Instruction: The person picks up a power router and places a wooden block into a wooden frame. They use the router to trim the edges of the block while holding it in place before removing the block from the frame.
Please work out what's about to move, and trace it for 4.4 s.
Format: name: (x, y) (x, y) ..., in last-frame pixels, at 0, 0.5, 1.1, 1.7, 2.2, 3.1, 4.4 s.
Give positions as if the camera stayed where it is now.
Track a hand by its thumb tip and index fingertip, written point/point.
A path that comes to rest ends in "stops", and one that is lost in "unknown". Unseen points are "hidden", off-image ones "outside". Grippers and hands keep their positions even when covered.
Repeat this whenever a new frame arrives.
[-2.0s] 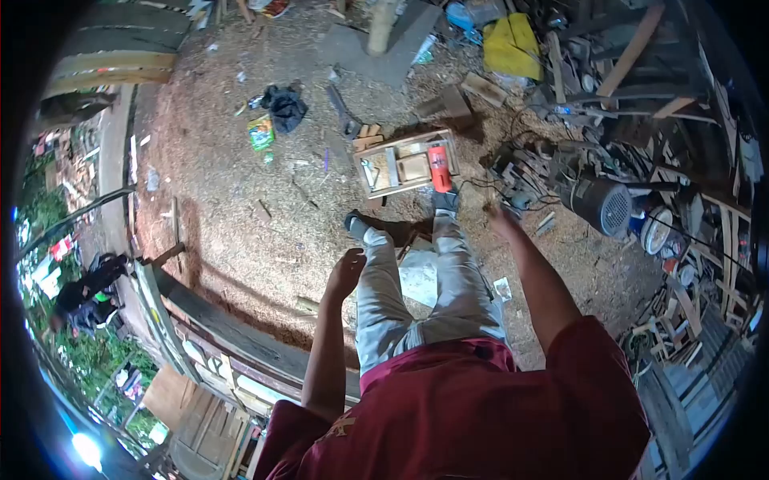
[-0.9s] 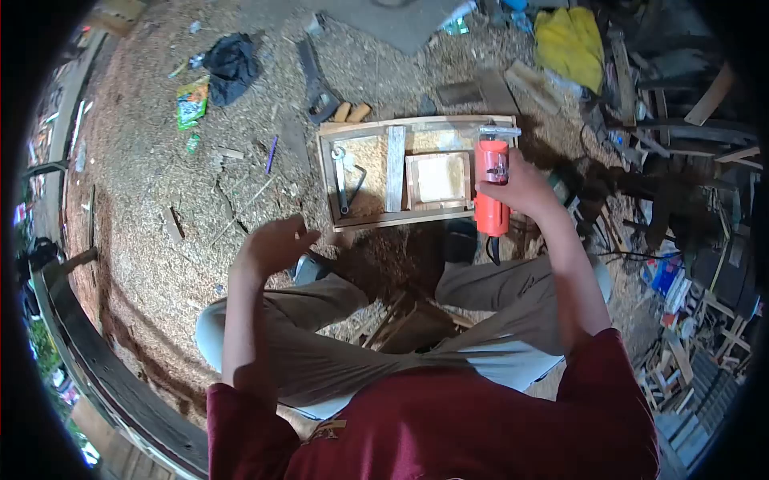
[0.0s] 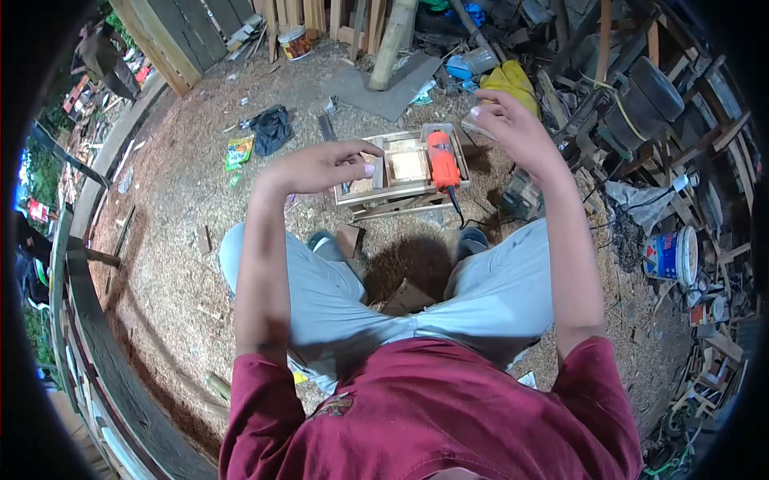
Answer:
orange power router: (443, 160) (441, 161) (441, 163) (454, 126) (489, 111) (459, 168) (448, 182)
left hand: (369, 170)/(372, 157) (379, 160)/(377, 147) (387, 166)/(382, 155) (384, 152)/(374, 149) (448, 179)/(446, 171) (437, 191)/(447, 213) (425, 183)/(435, 202)
right hand: (468, 113)/(476, 97) (432, 171)/(446, 166) (426, 166)/(441, 159) (456, 118)/(445, 125) (497, 99)/(477, 104) (457, 149)/(459, 151) (432, 179)/(453, 161)

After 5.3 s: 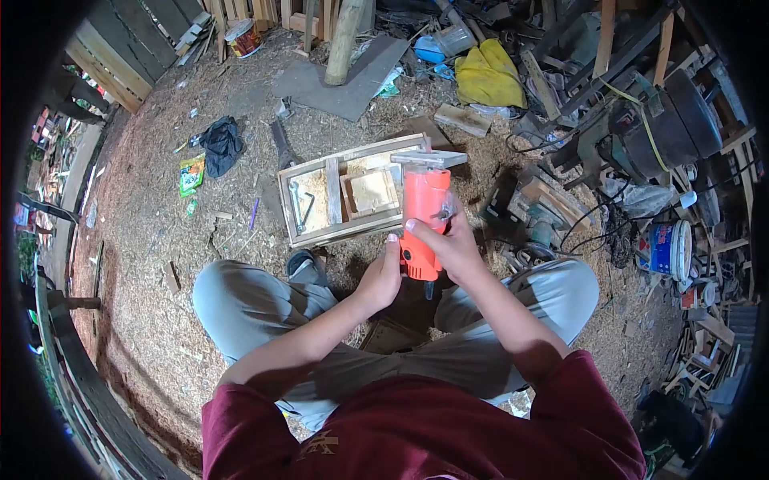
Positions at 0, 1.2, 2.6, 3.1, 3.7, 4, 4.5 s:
orange power router: (424, 218) (459, 222) (443, 241) (427, 269) (418, 268) (424, 267) (425, 268)
small square wooden block: (369, 192) (372, 192) (383, 200) (377, 200) stops
left hand: (391, 235)/(412, 256) (363, 205)/(349, 175) (374, 228)/(360, 180) (366, 228)/(354, 180) (359, 230)/(355, 181) (360, 229)/(355, 181) (368, 230)/(353, 179)
right hand: (407, 224)/(423, 193) (446, 220)/(439, 214) (433, 227)/(431, 233) (410, 267)/(417, 258) (420, 265)/(410, 258) (423, 268)/(410, 261) (418, 265)/(414, 265)

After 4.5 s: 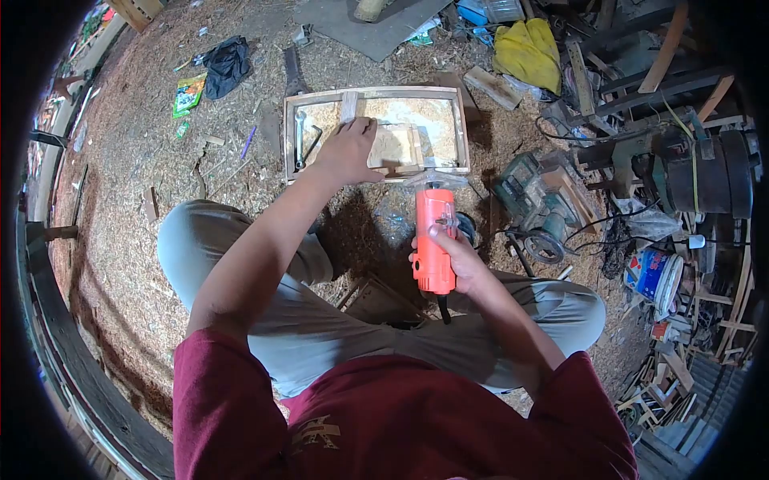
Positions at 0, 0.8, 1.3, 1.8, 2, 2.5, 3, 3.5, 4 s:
right hand: (429, 231)/(422, 229) (411, 235)/(416, 233) (410, 230)/(416, 228) stops

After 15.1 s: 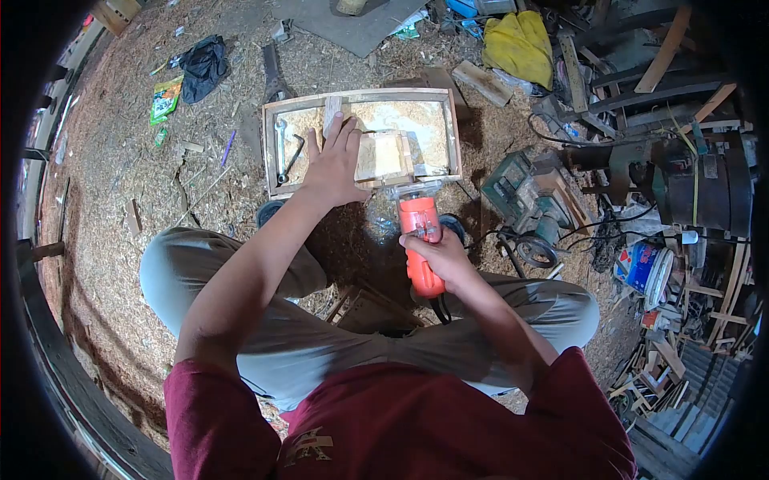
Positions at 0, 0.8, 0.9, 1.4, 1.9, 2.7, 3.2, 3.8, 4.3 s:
orange power router: (421, 241) (421, 241) (421, 240) (421, 241) (423, 241) (427, 244) (431, 252) (445, 252) (453, 255)
left hand: (364, 196)/(354, 131) (363, 196)/(355, 132) (363, 195)/(355, 131) (362, 196)/(355, 130) (363, 196)/(355, 132) (362, 196)/(356, 129) (346, 188)/(366, 126) (342, 187)/(380, 129) (349, 185)/(384, 111)

